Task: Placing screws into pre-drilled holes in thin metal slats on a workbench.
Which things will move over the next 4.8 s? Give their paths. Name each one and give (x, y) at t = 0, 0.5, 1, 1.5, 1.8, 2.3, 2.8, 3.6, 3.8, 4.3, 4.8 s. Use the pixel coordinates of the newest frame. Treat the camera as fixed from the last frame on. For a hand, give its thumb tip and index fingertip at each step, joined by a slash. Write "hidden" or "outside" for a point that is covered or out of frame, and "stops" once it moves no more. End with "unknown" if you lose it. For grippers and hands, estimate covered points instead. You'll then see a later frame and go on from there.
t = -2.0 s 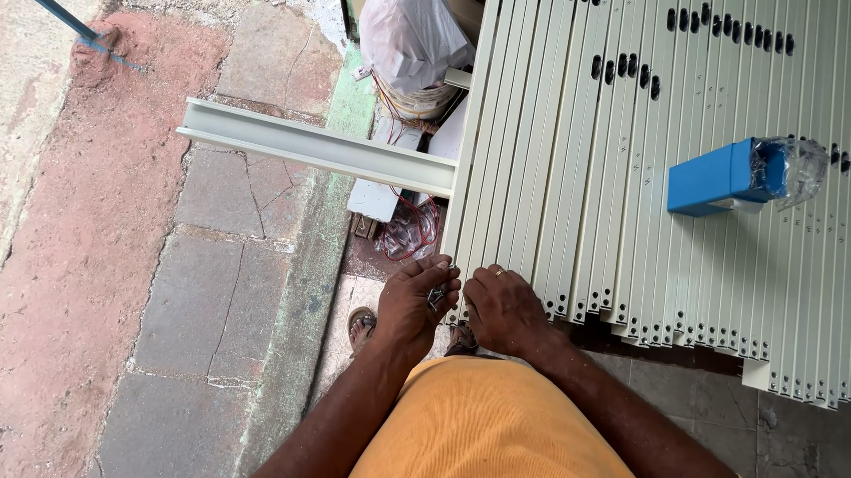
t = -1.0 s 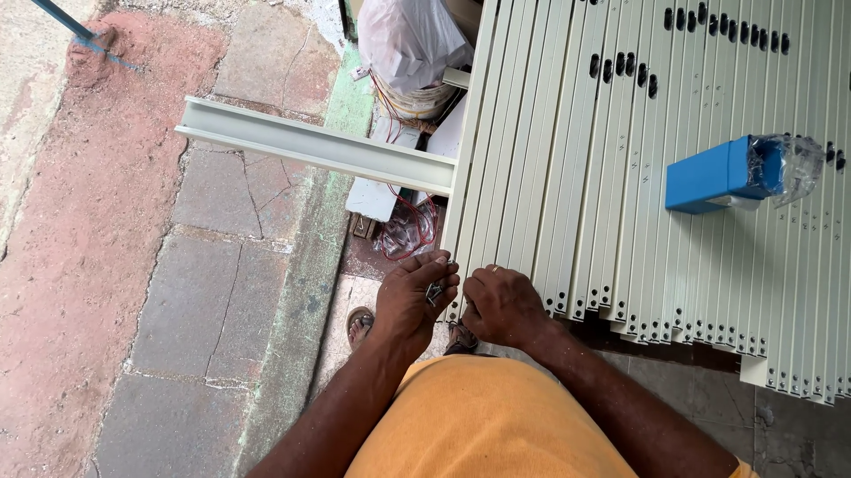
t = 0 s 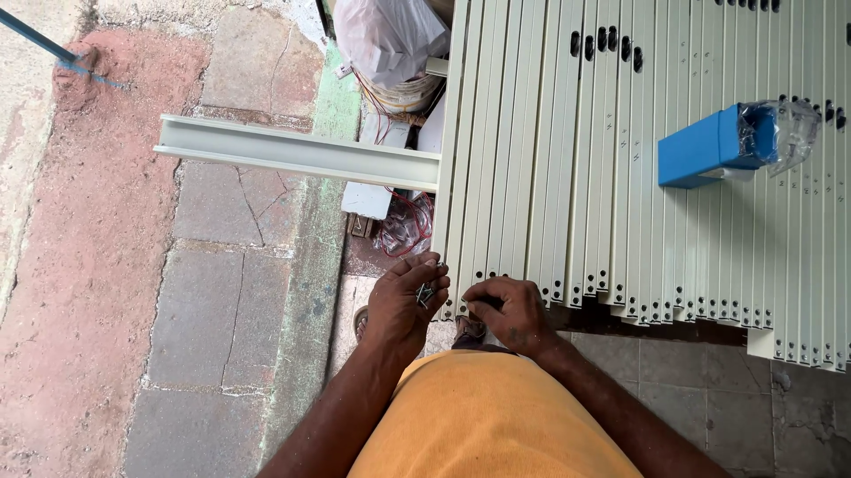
bunch of small metal screws: (424, 295) (423, 292) (422, 290) (422, 292) (421, 291) (418, 292) (442, 305) (427, 287) (427, 287) (427, 290) (431, 316)
small metal screw: hidden hidden hidden hidden hidden hidden (469, 269) (474, 281) (475, 284) (478, 291) hidden
left hand: (432, 266)/(433, 261) (429, 264)/(430, 258) (429, 262)/(431, 257) (428, 262)/(431, 256) (428, 262)/(431, 256) (428, 263)/(430, 256) (455, 268)/(461, 269) (424, 261)/(429, 252) (427, 264)/(428, 255) (430, 268)/(433, 254) (450, 287)/(447, 275)
right hand: (472, 305)/(468, 296) (471, 299)/(469, 293) (469, 297)/(467, 292) (467, 296)/(467, 290) (467, 295)/(467, 292) (469, 299)/(480, 300) (482, 271)/(478, 265) (475, 313)/(472, 304) (471, 313)/(469, 303) (479, 298)/(476, 289) (461, 295)/(456, 280)

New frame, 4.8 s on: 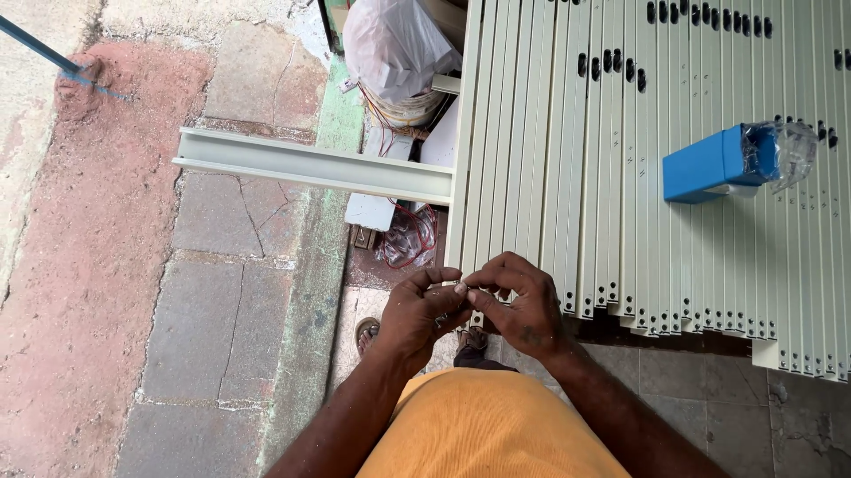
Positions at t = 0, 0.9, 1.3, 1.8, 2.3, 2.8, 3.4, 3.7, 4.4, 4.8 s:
bunch of small metal screws: (440, 317) (397, 317) (383, 319) (397, 330) (406, 317) (390, 324) (391, 322) (390, 321) (395, 325) (403, 323)
small metal screw: (464, 285) (473, 316) (456, 313) (437, 309) (467, 299) (457, 321) (455, 320) (456, 316) hidden hidden
left hand: (459, 289)/(456, 277) (418, 287)/(423, 288) (403, 288)/(408, 285) (424, 303)/(423, 309) (422, 293)/(430, 293) (404, 292)/(410, 293) (405, 290)/(407, 297) (408, 291)/(407, 297) (417, 295)/(420, 297) (425, 296)/(426, 295)
right hand: (471, 296)/(466, 281) (482, 312)/(482, 307) (463, 308)/(466, 303) (451, 314)/(447, 304) (471, 308)/(469, 302) (463, 319)/(464, 315) (461, 319)/(461, 314) (459, 320)/(461, 312) (465, 325)/(463, 318) (472, 310)/(472, 301)

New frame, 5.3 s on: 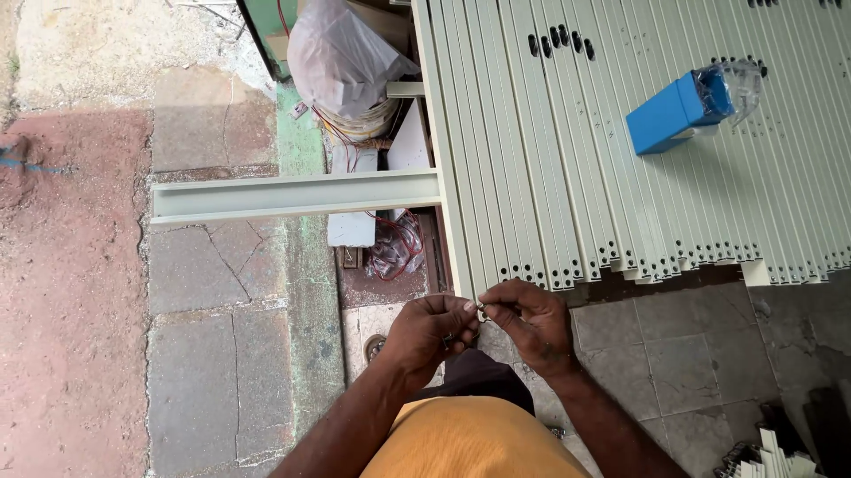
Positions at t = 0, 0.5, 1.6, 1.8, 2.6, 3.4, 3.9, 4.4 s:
bunch of small metal screws: (448, 343) (417, 330) (421, 340) (431, 340) (410, 334) (428, 336) hidden hidden
small metal screw: hidden hidden (451, 305) (458, 312) (467, 319) hidden hidden hidden
small metal screw: hidden hidden hidden hidden hidden (436, 305) (465, 303) (498, 293)
left hand: (469, 306)/(472, 314) (419, 299)/(423, 291) (435, 303)/(435, 304) (443, 300)/(446, 303) (412, 313)/(416, 297) (420, 305)/(440, 295) (453, 298)/(454, 296) (444, 292)/(448, 278)
right hand: (491, 308)/(487, 299) (471, 308)/(472, 304) (472, 314)/(469, 302) (466, 315)/(462, 308) (472, 322)/(471, 315) (447, 328)/(444, 308) (474, 306)/(475, 297) (510, 298)/(505, 291)

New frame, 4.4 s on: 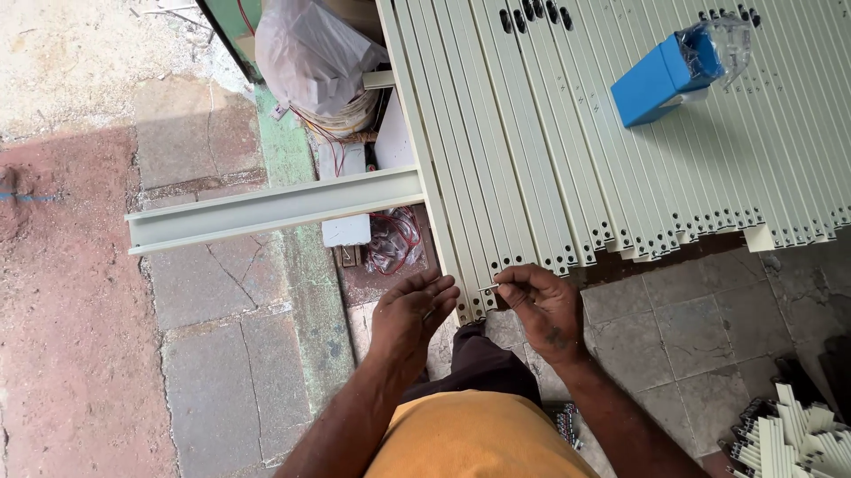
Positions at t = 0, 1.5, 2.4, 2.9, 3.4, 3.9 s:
small metal screw: (489, 287) (490, 318) (500, 322) (499, 325) (496, 325) (488, 318)
left hand: (435, 290)/(439, 274) (490, 311)/(473, 309) (437, 306)/(440, 302) (418, 323)/(422, 313) (408, 332)/(414, 322) (404, 333)/(410, 322)
right hand: (502, 291)/(496, 284) (496, 319)/(486, 314) (503, 327)/(497, 314) (510, 330)/(507, 326) (502, 336)/(502, 332) (494, 321)/(493, 318)

